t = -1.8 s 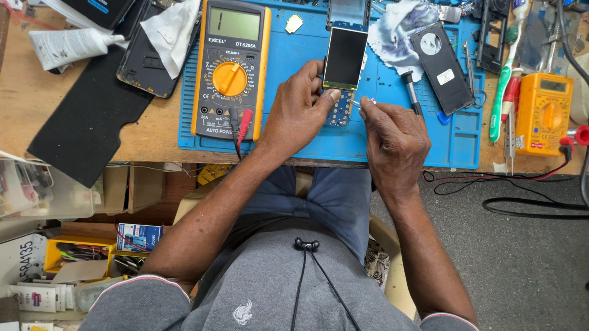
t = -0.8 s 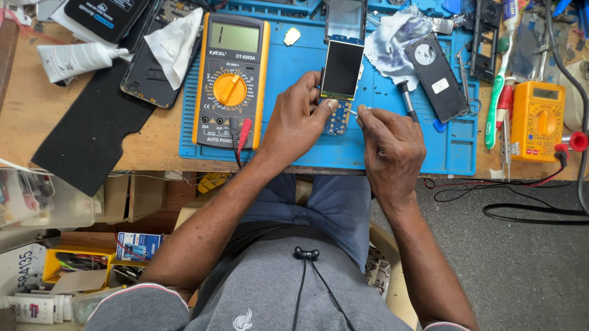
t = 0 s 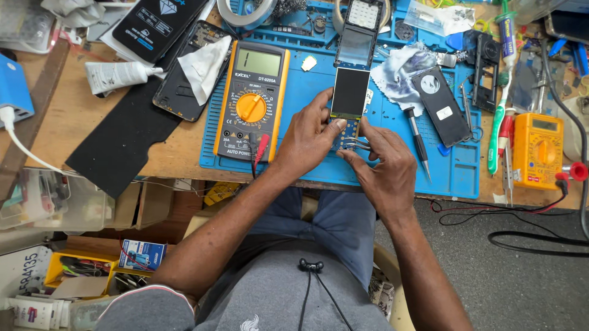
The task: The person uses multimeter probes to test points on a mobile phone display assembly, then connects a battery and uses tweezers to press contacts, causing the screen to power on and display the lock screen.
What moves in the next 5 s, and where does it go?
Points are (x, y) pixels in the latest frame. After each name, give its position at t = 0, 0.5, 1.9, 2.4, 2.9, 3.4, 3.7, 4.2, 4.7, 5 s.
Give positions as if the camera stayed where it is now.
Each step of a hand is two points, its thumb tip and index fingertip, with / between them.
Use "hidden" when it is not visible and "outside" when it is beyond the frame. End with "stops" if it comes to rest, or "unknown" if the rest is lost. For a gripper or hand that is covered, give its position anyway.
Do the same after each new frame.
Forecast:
curved metal tweezers: (363, 144) (373, 135) (363, 136) (362, 136) (362, 135) (362, 136) (362, 136) (361, 136) (360, 135) (370, 133)
right hand: (340, 155)/(361, 116) (373, 141)/(374, 125) (365, 145)/(365, 133) (365, 145)/(364, 133) (366, 145)/(365, 132) (367, 145)/(364, 133) (367, 144)/(365, 133) (365, 147)/(363, 134) (365, 148)/(363, 134) (371, 142)/(374, 128)

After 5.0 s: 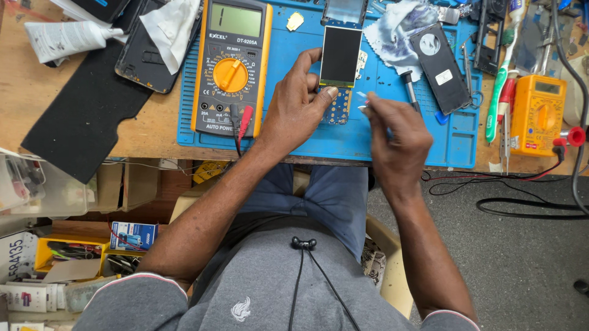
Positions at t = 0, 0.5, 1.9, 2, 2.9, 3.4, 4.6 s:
phone circuit board with display: (339, 72) (339, 75) (326, 72) (334, 68) (331, 70) (328, 72) (337, 76)
curved metal tweezers: (366, 99) (405, 107) (384, 110) stops
long straight metal tweezers: (505, 138) (505, 138) (505, 138) (509, 142) (548, 175) (433, 150) (388, 148)
right hand: (367, 110)/(371, 93) (400, 107)/(406, 93) (437, 79)/(447, 51) (506, 103)/(515, 88) (517, 186)/(537, 178) (392, 132)/(404, 118) (365, 127)/(367, 118)

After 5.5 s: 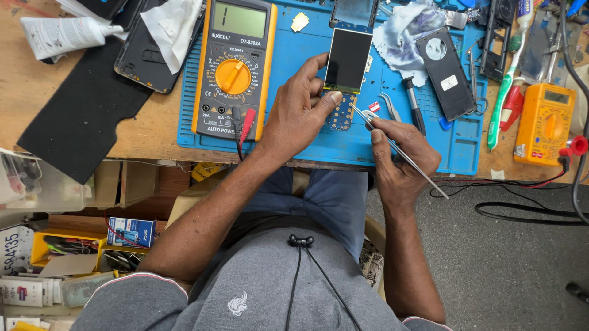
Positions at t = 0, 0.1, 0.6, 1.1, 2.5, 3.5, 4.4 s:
phone circuit board with display: (346, 76) (346, 77) (345, 77) (345, 76) (345, 76) (342, 74) (362, 64)
long straight metal tweezers: (399, 152) (401, 150) (404, 147) (404, 146) (409, 137) (437, 103) (424, 102)
left hand: (338, 92)/(329, 53) (338, 93)/(330, 53) (338, 93)/(330, 53) (338, 93)/(331, 53) (337, 92)/(331, 51) (340, 91)/(338, 51) (348, 87)/(343, 46)
right hand: (375, 130)/(376, 120) (375, 130)/(377, 120) (377, 128)/(379, 117) (377, 127)/(379, 116) (379, 121)/(378, 111) (420, 111)/(445, 132) (425, 177)/(437, 153)

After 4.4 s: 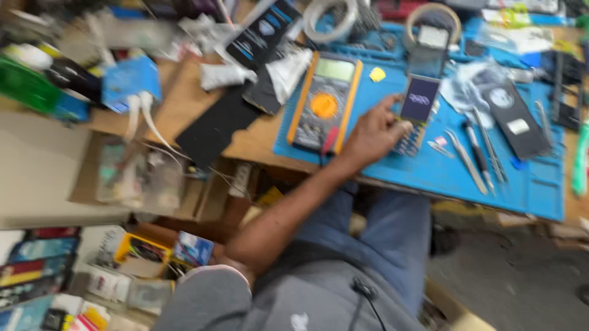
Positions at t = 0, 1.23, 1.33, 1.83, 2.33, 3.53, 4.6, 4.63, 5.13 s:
phone circuit board with display: (417, 112) (392, 136) (390, 137) (403, 106) (411, 105) (397, 113) (426, 114) (431, 110) (425, 84)
right hand: (478, 206)/(491, 188) (317, 181)/(322, 173) (298, 182)/(302, 172) (267, 218)/(263, 208) (391, 224)/(386, 208) (435, 314)/(484, 306) outside outside (394, 323)/(446, 328)

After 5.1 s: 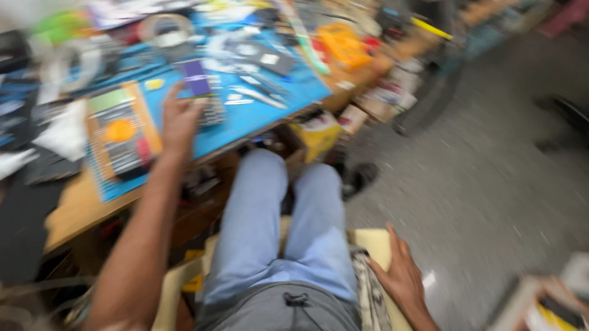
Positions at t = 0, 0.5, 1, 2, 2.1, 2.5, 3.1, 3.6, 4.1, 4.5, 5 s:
phone circuit board with display: (202, 91) (171, 112) (235, 116) (227, 114) stops
long straight metal tweezers: (265, 83) (265, 83) (265, 83) (306, 49) (306, 68) (311, 78) (319, 104) (287, 115) (286, 129) (284, 126) (283, 117)
left hand: (206, 102)/(189, 81) (177, 126)/(164, 108) (236, 129)/(219, 109) (229, 124)/(210, 108) (231, 123)/(211, 107) (229, 122)/(211, 104) (226, 120)/(207, 104) stops
right hand: (368, 263)/(393, 226) (363, 259)/(380, 218) (387, 222)/(394, 198) (304, 86)/(306, 67) (302, 92)/(306, 78) (304, 98)/(309, 87) (302, 111)/(304, 99) (268, 123)/(269, 112) (264, 136)/(264, 130) (262, 135)/(262, 128) (262, 128)/(262, 124)

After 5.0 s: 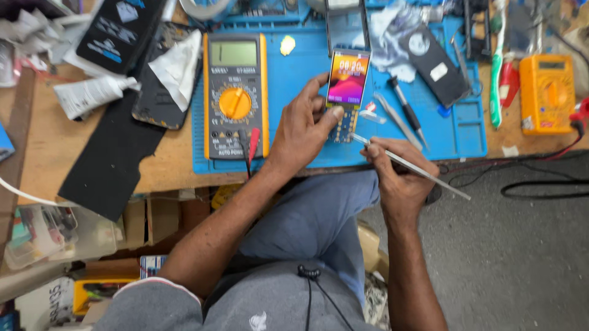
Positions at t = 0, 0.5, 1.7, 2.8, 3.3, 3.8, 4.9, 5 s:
long straight metal tweezers: (410, 166) (410, 167) (421, 163) (415, 165) (418, 159) (417, 159) (422, 149) (422, 150)

